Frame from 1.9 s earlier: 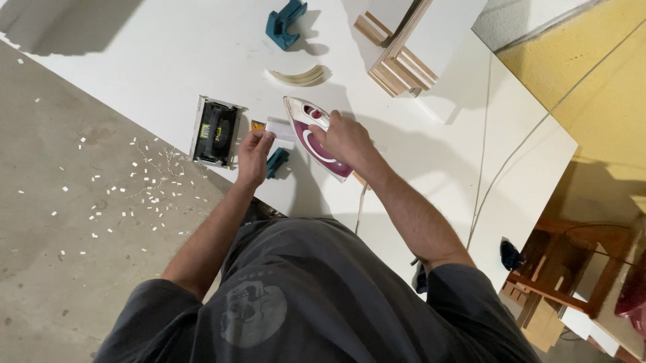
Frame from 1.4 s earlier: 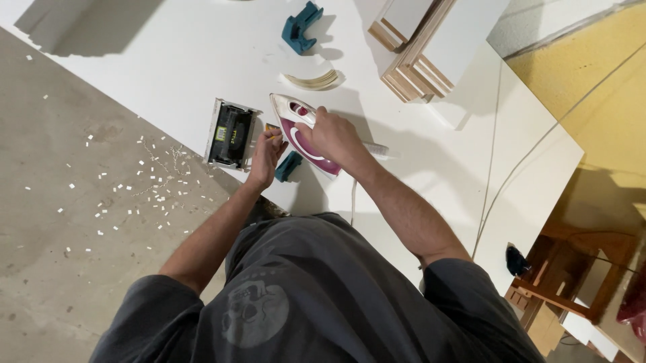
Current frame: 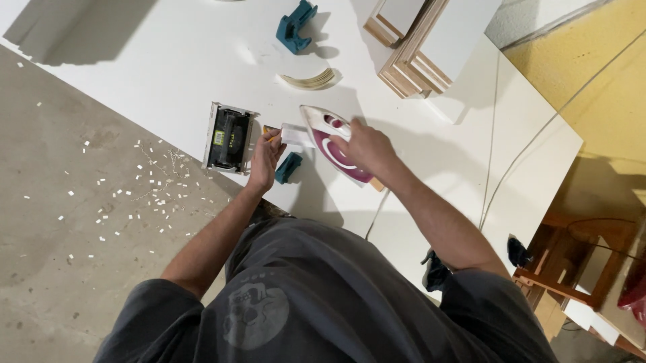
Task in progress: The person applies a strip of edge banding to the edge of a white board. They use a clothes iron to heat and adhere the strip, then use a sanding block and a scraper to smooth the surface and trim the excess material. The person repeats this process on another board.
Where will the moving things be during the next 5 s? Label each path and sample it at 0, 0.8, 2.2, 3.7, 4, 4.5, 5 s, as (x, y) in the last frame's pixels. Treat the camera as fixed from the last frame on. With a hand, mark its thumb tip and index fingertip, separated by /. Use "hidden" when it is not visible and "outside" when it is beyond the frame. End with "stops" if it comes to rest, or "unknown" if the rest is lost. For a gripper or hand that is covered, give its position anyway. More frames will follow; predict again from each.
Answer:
white and purple clothes iron: (336, 144) (301, 136) (349, 147) (497, 191) (483, 193) (465, 187) (458, 181)
folded white paper sheet: (299, 136) (372, 150) (309, 141) (448, 129) (400, 132) (407, 128) (403, 125)
left hand: (268, 146)/(277, 131) (266, 147)/(278, 131) (300, 142)/(298, 151) (444, 111)/(444, 107) (388, 105)/(384, 103) (408, 107)/(389, 92) (287, 150)/(262, 119)
right hand: (330, 136)/(354, 130) (291, 135)/(317, 131) (338, 136)/(357, 136) (470, 202)/(483, 210) (460, 199)/(470, 207) (441, 197)/(449, 199) (383, 188)/(390, 175)

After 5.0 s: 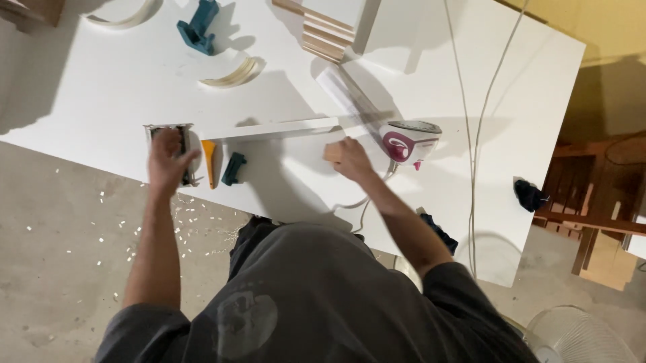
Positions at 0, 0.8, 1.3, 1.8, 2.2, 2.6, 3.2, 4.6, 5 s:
small wooden block: (332, 153) (324, 117) (219, 125) (240, 130) (339, 130) (320, 121) (209, 130) (319, 172) (319, 166)
left hand: (201, 153)/(167, 129) (220, 142)/(217, 132) (226, 142)/(225, 131) (223, 141)/(222, 130) (215, 141)/(215, 129) (218, 142)/(215, 131) (224, 145)/(224, 135) (204, 143)/(205, 128) (168, 45)/(170, 23)
right hand: (335, 165)/(340, 148) (322, 132)/(324, 111) (221, 138)/(223, 119) (243, 140)/(245, 120) (337, 142)/(345, 122) (320, 134)/(321, 114) (212, 139)/(214, 120) (311, 179)/(323, 164) (321, 168)/(320, 172)

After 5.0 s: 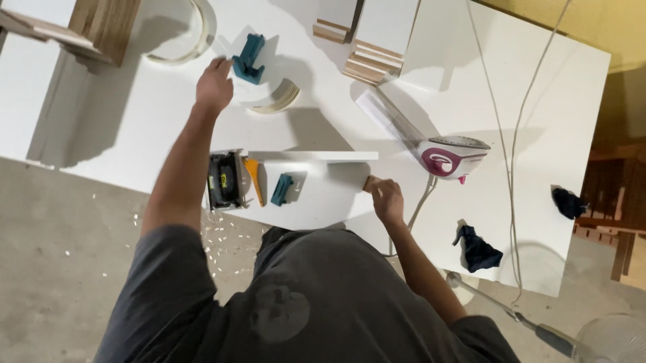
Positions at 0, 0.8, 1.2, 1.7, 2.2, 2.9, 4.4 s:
large teal end cutter: (248, 58) (326, 121) (360, 147) (366, 125) (367, 147) (366, 154) (183, 325)
left hand: (227, 80)/(230, 60) (331, 152)/(321, 138) (359, 180)/(347, 152) (366, 143)/(353, 128) (367, 160)/(355, 148) (354, 167)/(355, 148) (196, 331)/(187, 327)
right hand: (374, 186)/(373, 190) (339, 134)/(347, 115) (380, 148)/(377, 136) (368, 172)/(373, 152) (360, 164)/(364, 158) (380, 150)/(374, 153) (244, 289)/(242, 260)

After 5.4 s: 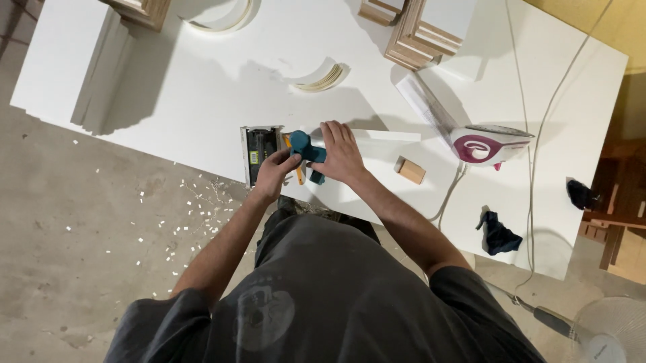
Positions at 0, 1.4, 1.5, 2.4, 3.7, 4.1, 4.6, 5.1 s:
white rectangular board: (368, 136) (368, 136) (368, 136) (368, 136) (364, 213) (367, 210) (364, 206) (364, 206)
large teal end cutter: (306, 149) (308, 130) (307, 131) (209, 163) (277, 48) stops
small teal edge trimmer: (318, 175) (318, 175) (318, 175) (318, 175) (318, 175) (318, 175) (292, 182) (292, 215)
left hand: (304, 153)/(295, 149) (322, 129)/(302, 126) (320, 133)/(299, 126) (210, 165)/(197, 165) (311, 102)/(317, 65) (373, 208)/(393, 205) stops
right hand: (310, 165)/(321, 124) (318, 142)/(323, 130) (311, 145)/(318, 127) (375, 134)/(362, 151) (362, 224)/(360, 226) (349, 209)/(356, 219) (297, 181)/(312, 183) (306, 220)/(313, 222)

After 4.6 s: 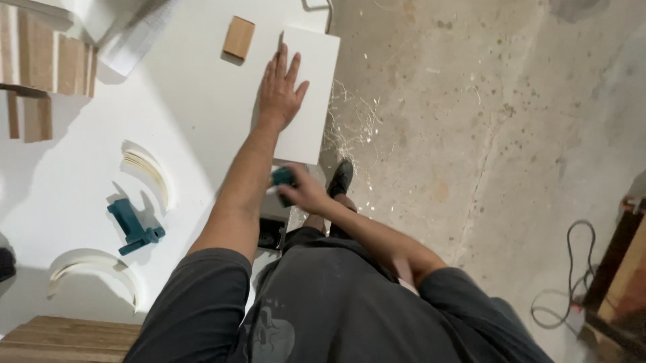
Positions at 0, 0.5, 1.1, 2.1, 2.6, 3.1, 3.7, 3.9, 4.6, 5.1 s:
small teal edge trimmer: (284, 185) (322, 176) (327, 144) (381, 100) (387, 134) (391, 126) (385, 119) (385, 121) (375, 127) (306, 149)
right hand: (279, 188)/(281, 168) (324, 168)/(326, 157) (325, 136)/(330, 127) (381, 95)/(389, 82) (405, 117)/(389, 124) (385, 119)/(393, 121) (372, 126)/(385, 116) (375, 118)/(396, 98) (373, 128)/(381, 107) (255, 180)/(258, 179)

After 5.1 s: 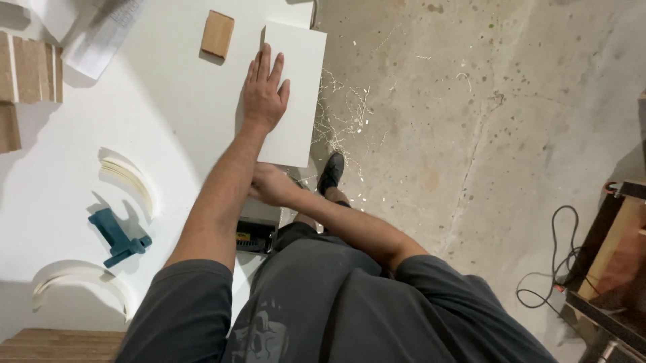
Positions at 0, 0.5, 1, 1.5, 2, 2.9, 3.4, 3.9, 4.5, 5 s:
white rectangular board: (288, 95) (305, 95) (332, 106) (291, 97) (282, 103) stops
small teal edge trimmer: (292, 155) (215, 182) (215, 182) hidden hidden (306, 180) (309, 162) outside (351, 54) hidden
left hand: (288, 80)/(281, 52) (305, 83)/(267, 55) (314, 130)/(318, 127) (289, 83)/(273, 59) (271, 87)/(266, 66) (281, 91)/(263, 64) (283, 94)/(266, 68) (283, 93)/(264, 65) (284, 97)/(266, 72) (284, 98)/(267, 68)
right hand: (242, 187)/(246, 185) (321, 123)/(324, 111) (349, 109)/(346, 100) (300, 94)/(305, 95) (255, 187)/(244, 192) (308, 173)/(309, 161) (309, 157)/(314, 142) outside (352, 38)/(353, 32) (238, 186)/(236, 185)

